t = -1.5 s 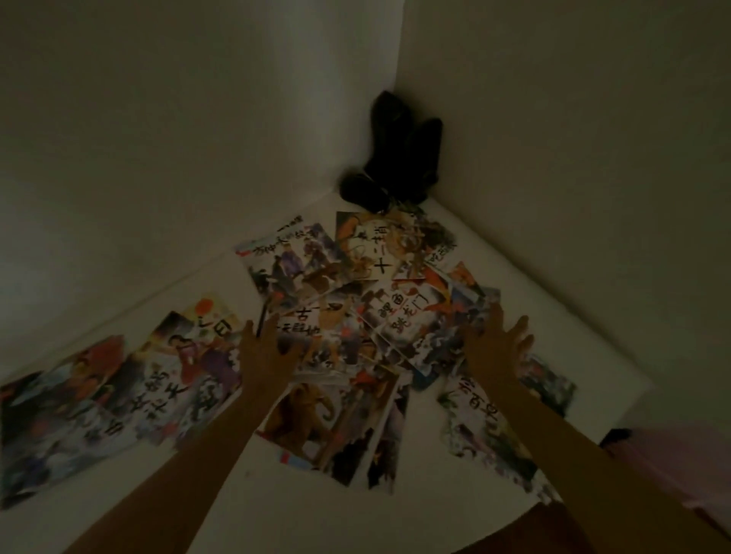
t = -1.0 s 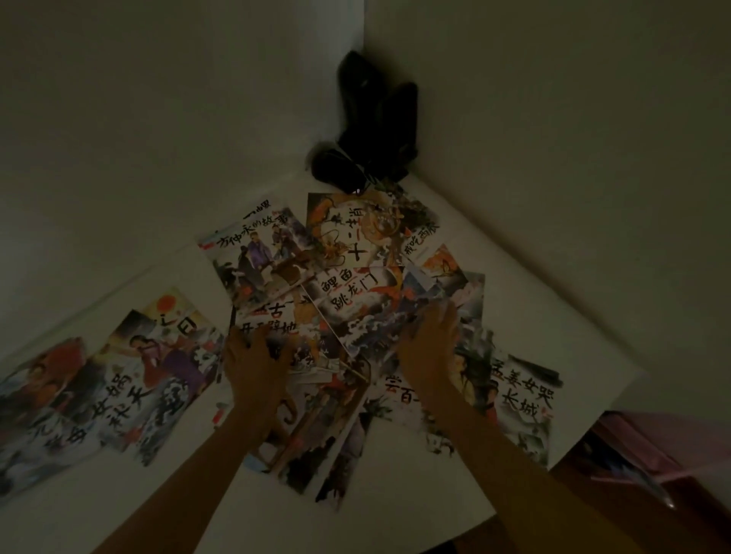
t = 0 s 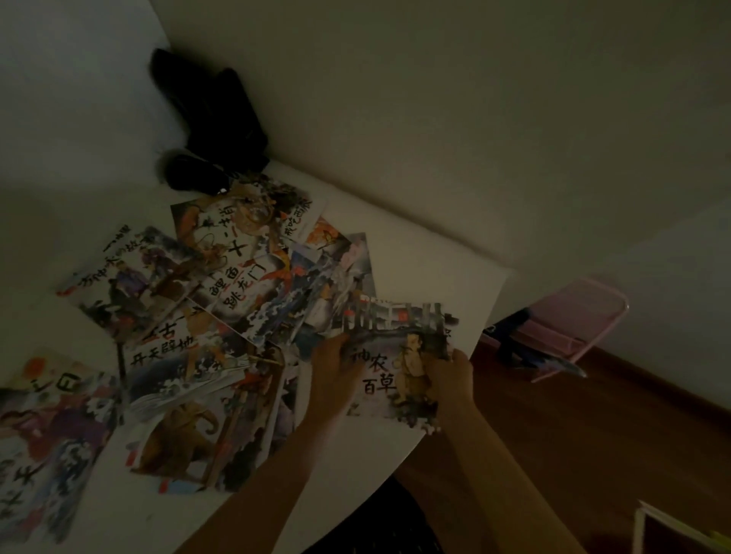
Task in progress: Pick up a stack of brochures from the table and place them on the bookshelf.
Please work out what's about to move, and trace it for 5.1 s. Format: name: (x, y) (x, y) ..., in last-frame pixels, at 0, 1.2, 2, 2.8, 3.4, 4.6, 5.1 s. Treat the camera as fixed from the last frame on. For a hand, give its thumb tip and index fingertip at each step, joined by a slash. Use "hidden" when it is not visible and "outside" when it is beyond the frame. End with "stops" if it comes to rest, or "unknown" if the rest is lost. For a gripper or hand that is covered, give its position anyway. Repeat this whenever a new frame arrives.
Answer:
brochure stack with grey herb-farmer cover: (394, 363) (289, 332) (376, 356) (291, 345) (257, 321) outside hidden
left hand: (365, 355)/(365, 343) (245, 333)/(245, 330) (277, 266)/(289, 284) (215, 355)/(245, 364) (229, 346)/(216, 308) outside unknown
right hand: (429, 356)/(434, 355) (304, 297)/(317, 308) (391, 320)/(388, 311) (328, 327)/(328, 325) (312, 319)/(302, 288) (79, 490)/(108, 424) unknown

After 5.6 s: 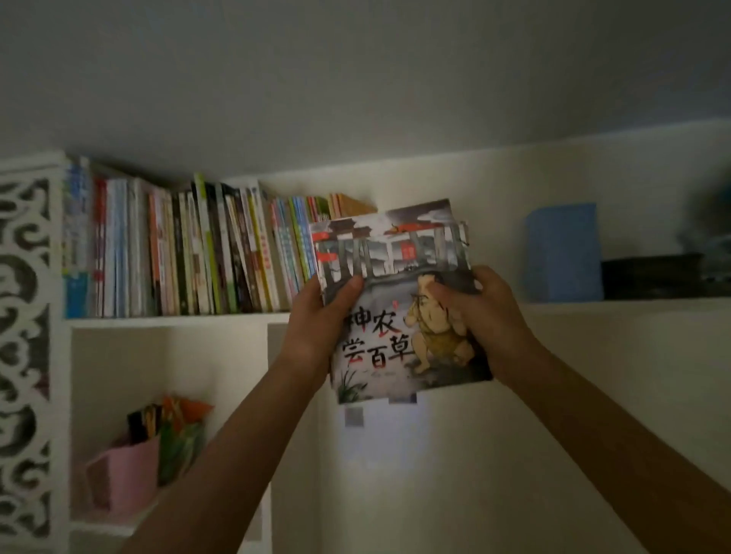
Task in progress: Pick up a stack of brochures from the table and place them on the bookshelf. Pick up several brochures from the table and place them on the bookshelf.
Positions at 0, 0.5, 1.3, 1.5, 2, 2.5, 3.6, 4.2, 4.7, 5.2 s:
brochure stack with grey herb-farmer cover: (400, 303) (367, 241) (363, 263) (375, 260) stops
left hand: (358, 279)/(360, 268) (358, 220)/(364, 222) (358, 266)/(352, 281) (373, 300)/(365, 310) outside outside outside outside outside outside
right hand: (428, 281)/(440, 273) (363, 267)/(360, 238) (353, 280)/(351, 259) (392, 284)/(397, 269) outside outside outside outside outside outside

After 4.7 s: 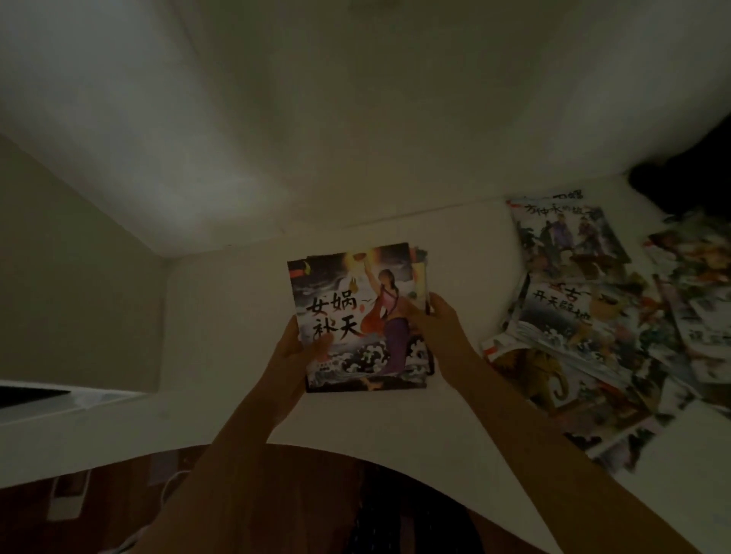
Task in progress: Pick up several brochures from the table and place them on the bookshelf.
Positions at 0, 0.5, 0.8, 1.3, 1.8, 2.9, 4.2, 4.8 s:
brochure stack with goddess cover: (360, 319) (420, 332) (433, 351) (567, 519) hidden hidden hidden hidden
left hand: (335, 337)/(322, 303) (391, 346)/(383, 317) (395, 355)/(391, 332) (344, 543)/(335, 507) unknown
right hand: (402, 302)/(403, 300) (453, 349)/(456, 326) (465, 369)/(484, 340) (565, 381)/(571, 347) unknown

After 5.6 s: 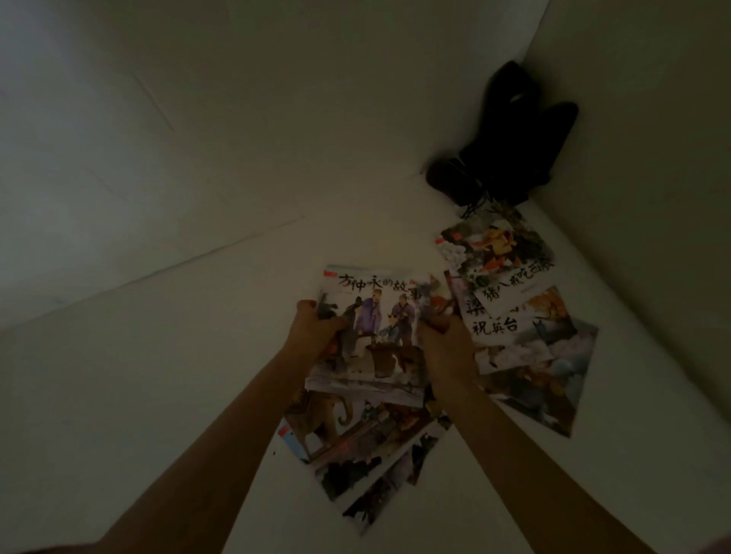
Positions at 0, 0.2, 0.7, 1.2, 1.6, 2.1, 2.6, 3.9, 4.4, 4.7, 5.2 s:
brochure stack with purple-robed scholar cover: (371, 331) (370, 346) (369, 434) (350, 470) (320, 450) (330, 453) (327, 482) hidden hidden hidden hidden
left hand: (346, 319)/(325, 310) (339, 332)/(333, 329) (353, 411)/(315, 368) (338, 445)/(306, 429) (300, 434)/(297, 414) (296, 449)/(291, 412) (294, 458)/(282, 407) unknown
right hand: (418, 316)/(423, 323) (408, 321)/(411, 322) (411, 421)/(442, 419) (399, 441)/(401, 452) (384, 431)/(405, 404) (380, 459)/(388, 439) (359, 466)/(384, 450) unknown

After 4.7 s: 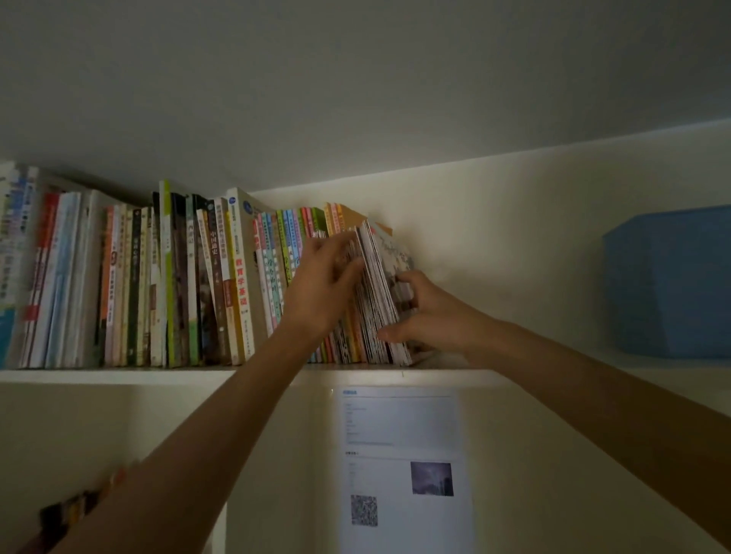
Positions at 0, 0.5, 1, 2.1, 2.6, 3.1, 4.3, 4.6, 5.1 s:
left hand: (359, 254)/(354, 223) (373, 294)/(357, 242) (475, 401)/(474, 378) unknown
right hand: (372, 334)/(385, 277) (367, 325)/(379, 291) (529, 387)/(526, 366) unknown

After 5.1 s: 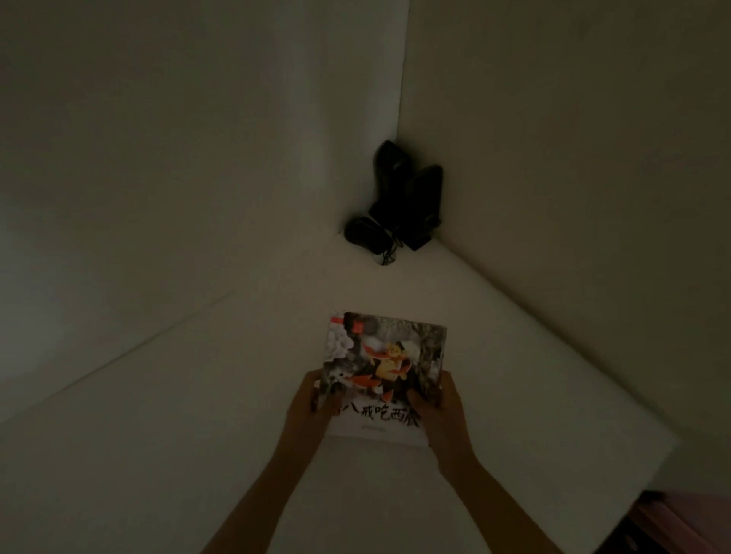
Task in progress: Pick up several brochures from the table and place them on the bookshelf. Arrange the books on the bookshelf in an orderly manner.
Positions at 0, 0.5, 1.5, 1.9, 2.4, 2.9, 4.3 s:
brochure stack with pig-and-watermelon cover: (383, 377) (305, 401) hidden hidden hidden hidden hidden
left hand: (343, 386)/(338, 375) (253, 462)/(261, 430) unknown
right hand: (407, 388)/(426, 360) (320, 459)/(339, 415) unknown

